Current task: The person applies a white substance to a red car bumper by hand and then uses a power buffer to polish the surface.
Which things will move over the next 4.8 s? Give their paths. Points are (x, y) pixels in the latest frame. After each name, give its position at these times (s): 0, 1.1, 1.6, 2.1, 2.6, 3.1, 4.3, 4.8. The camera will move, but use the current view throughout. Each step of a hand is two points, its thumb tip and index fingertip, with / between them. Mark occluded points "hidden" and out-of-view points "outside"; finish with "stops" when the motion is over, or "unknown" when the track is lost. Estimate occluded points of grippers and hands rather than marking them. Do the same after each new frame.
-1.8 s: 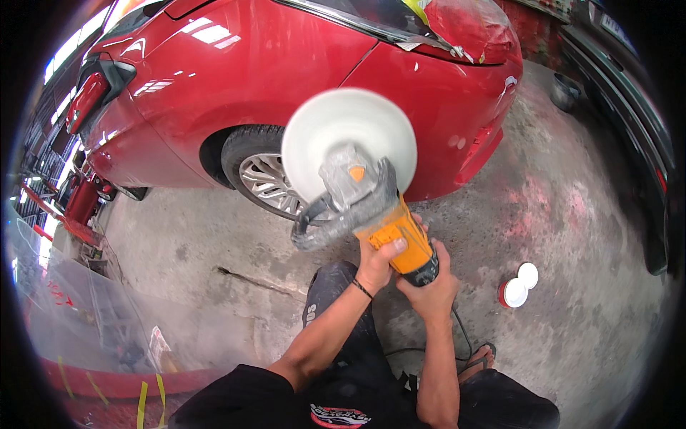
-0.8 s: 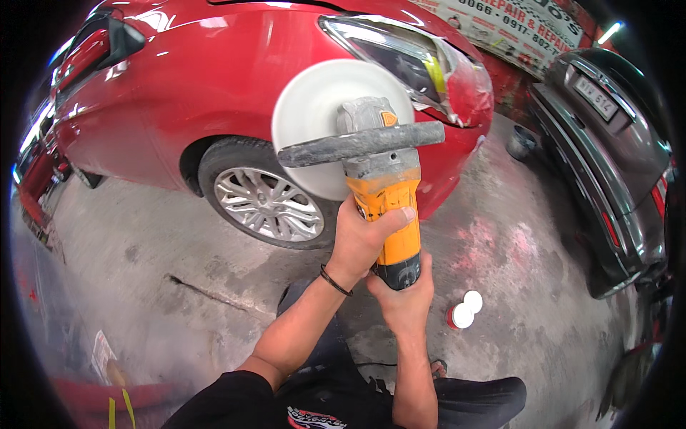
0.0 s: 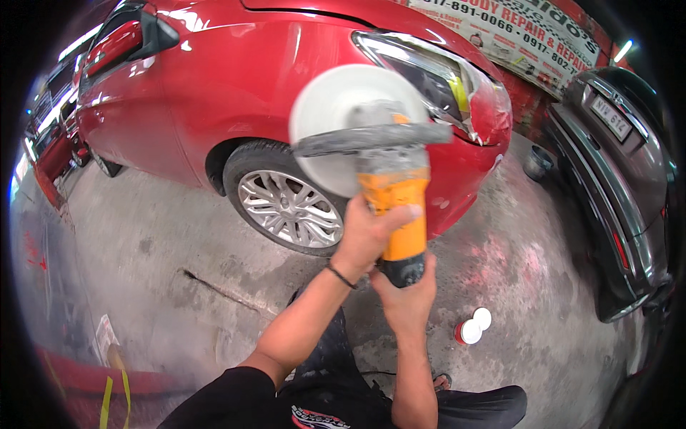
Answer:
orange power buffer with white pad: (386, 169) (408, 180) (339, 215) (325, 175) (360, 201) (419, 239) (481, 225) (503, 207)
left hand: (414, 209)/(410, 189) (436, 225)/(417, 196) (368, 247)/(364, 229) (358, 201)/(357, 188) (396, 234)/(390, 219) (452, 277)/(434, 256) (517, 247)/(502, 231) (528, 230)/(513, 218)
right hand: (372, 269)/(411, 245) (395, 274)/(433, 250) (363, 290)/(398, 258) (351, 260)/(389, 225) (369, 282)/(409, 254) (401, 306)/(421, 282) (504, 294)/(505, 262) (516, 266)/(513, 250)

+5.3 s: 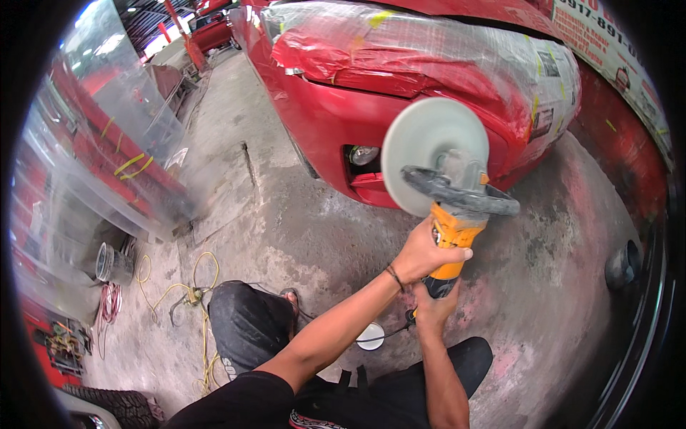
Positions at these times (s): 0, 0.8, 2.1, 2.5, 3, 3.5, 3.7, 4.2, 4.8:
orange power buffer with white pad: (454, 195) (457, 183) (461, 175) (466, 177) (494, 167) (490, 153) (491, 150) (343, 167) (473, 206)
left hand: (467, 253)/(459, 219) (499, 228)/(490, 210) (505, 219)/(493, 201) (504, 222)/(493, 205) (537, 201)/(529, 183) (546, 171)/(532, 161) (540, 175)/(525, 164) (379, 191)/(378, 177) (474, 258)/(458, 221)
right hand: (412, 280)/(443, 266) (457, 296)/(483, 276) (458, 287)/(484, 273) (458, 289)/(484, 274) (513, 282)/(540, 254) (541, 262)/(557, 226) (534, 265)/(549, 231) (376, 261)/(416, 222) (418, 280)/(439, 270)

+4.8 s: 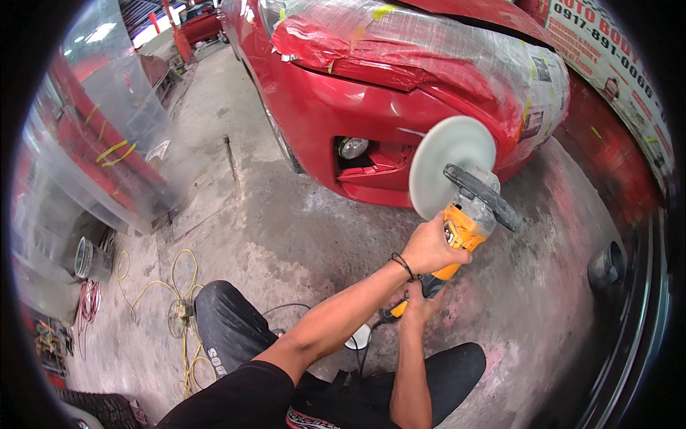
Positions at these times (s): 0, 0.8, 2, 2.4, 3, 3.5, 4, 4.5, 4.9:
orange power buffer with white pad: (463, 204) (299, 182) (305, 184) (304, 202) (298, 194) (329, 202) (445, 210) (390, 216) (312, 209)
left hand: (464, 255)/(447, 218) (318, 229)/(317, 207) (311, 201)/(336, 188) (306, 207)/(338, 204) (297, 199)/(330, 195) (354, 237)/(355, 220) (444, 255)/(425, 220) (397, 260)/(385, 237) (337, 246)/(330, 232)
right hand: (406, 277)/(426, 268) (296, 266)/(334, 245) (341, 252)/(370, 217) (343, 256)/(362, 218) (336, 251)/(356, 212) (347, 267)/(379, 244) (396, 263)/(417, 257) (352, 277)/(383, 263) (309, 279)/(339, 257)

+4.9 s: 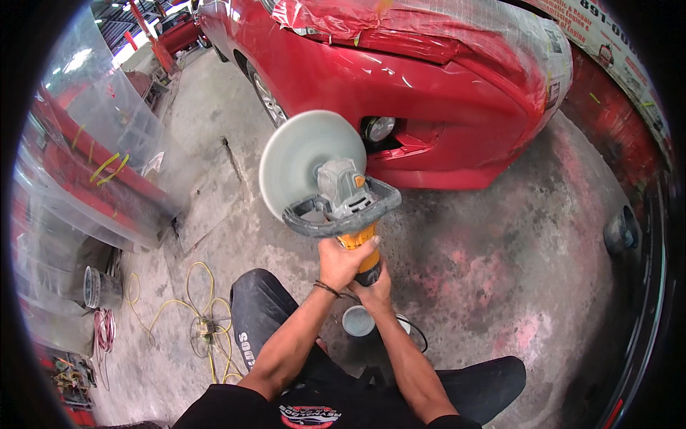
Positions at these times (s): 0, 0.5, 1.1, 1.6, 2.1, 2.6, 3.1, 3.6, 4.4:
orange power buffer with white pad: (339, 202) (440, 184) (379, 158) (519, 179) (506, 159) (519, 179) (488, 171) (480, 174) (483, 169)
left hand: (375, 239)/(364, 225) (443, 236)/(428, 209) (430, 193)/(419, 175) (542, 224)/(523, 197) (537, 205)/(526, 187) (537, 223)/(524, 199) (518, 216)/(509, 195) (512, 223)/(497, 198) (498, 226)/(474, 183)
right hand: (344, 279)/(372, 250) (391, 257)/(428, 245) (409, 255)/(448, 215) (492, 261)/(507, 255) (494, 258)/(510, 245) (488, 260)/(502, 256) (472, 270)/(498, 249) (467, 274)/(492, 255) (440, 255)/(462, 247)

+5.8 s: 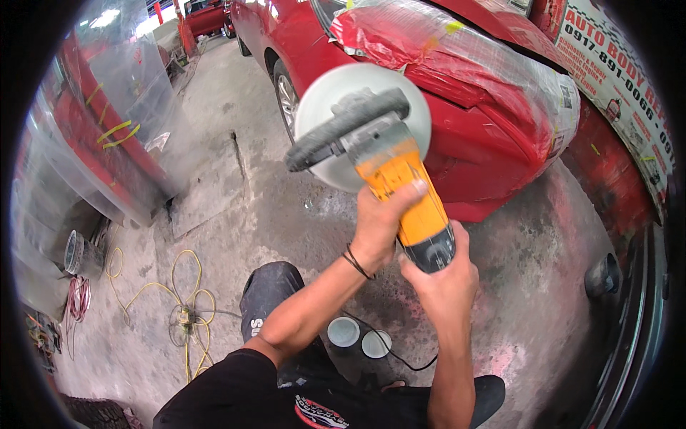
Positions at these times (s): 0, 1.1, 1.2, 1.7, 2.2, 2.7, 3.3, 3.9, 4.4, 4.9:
orange power buffer with white pad: (381, 159) (379, 196) (388, 201) (485, 220) (429, 206) (487, 211) (362, 191) (358, 239) (328, 217) (337, 224)
left hand: (423, 187)/(421, 178) (412, 241)/(411, 216) (417, 250)/(414, 228) (481, 257)/(468, 225) (443, 259)/(440, 233) (489, 255)/(482, 216) (393, 214)/(399, 201) (366, 237)/(390, 239) (321, 212)/(349, 208) (328, 221)/(354, 213)
right hand: (409, 259)/(450, 225) (389, 269)/(427, 247) (385, 273)/(422, 253) (433, 261)/(441, 258) (389, 270)/(414, 256) (435, 263)/(449, 255) (400, 258)/(432, 225) (393, 285)/(411, 248) (352, 251)/(363, 215) (361, 247)/(365, 214)

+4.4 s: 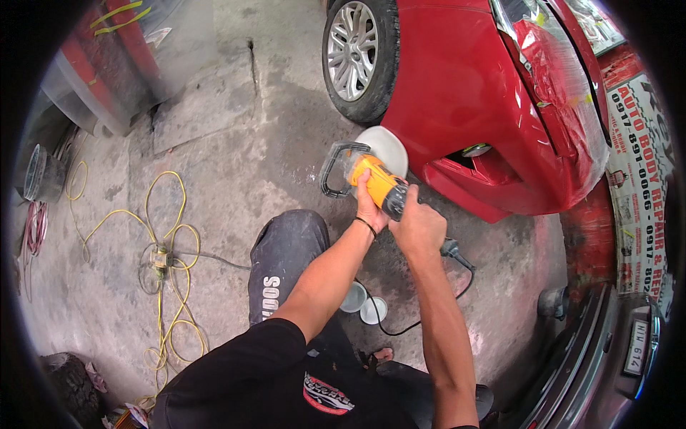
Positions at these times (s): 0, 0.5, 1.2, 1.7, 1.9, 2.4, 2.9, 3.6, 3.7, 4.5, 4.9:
orange power buffer with white pad: (373, 178) (377, 186) (372, 183) (389, 199) (404, 215) (411, 217) (406, 144) (418, 146) (438, 137) (299, 110) (257, 109)
left hand: (365, 169)/(393, 174) (366, 178)/(393, 178) (360, 171)/(384, 173) (374, 192)/(402, 189) (390, 208)/(418, 205) (398, 211)/(426, 208) (391, 131)/(429, 138) (416, 145)/(443, 153) (440, 146)/(463, 148) (296, 82)/(325, 83) (246, 88)/(271, 85)
right hand: (395, 223)/(417, 190) (401, 221)/(417, 189) (391, 212)/(408, 181) (417, 229)/(424, 198) (436, 244)/(440, 216) (439, 259)/(451, 220) (433, 216)/(466, 167) (433, 230)/(472, 192) (441, 229)/(486, 196) (369, 325)/(378, 296) (356, 324)/(370, 297)

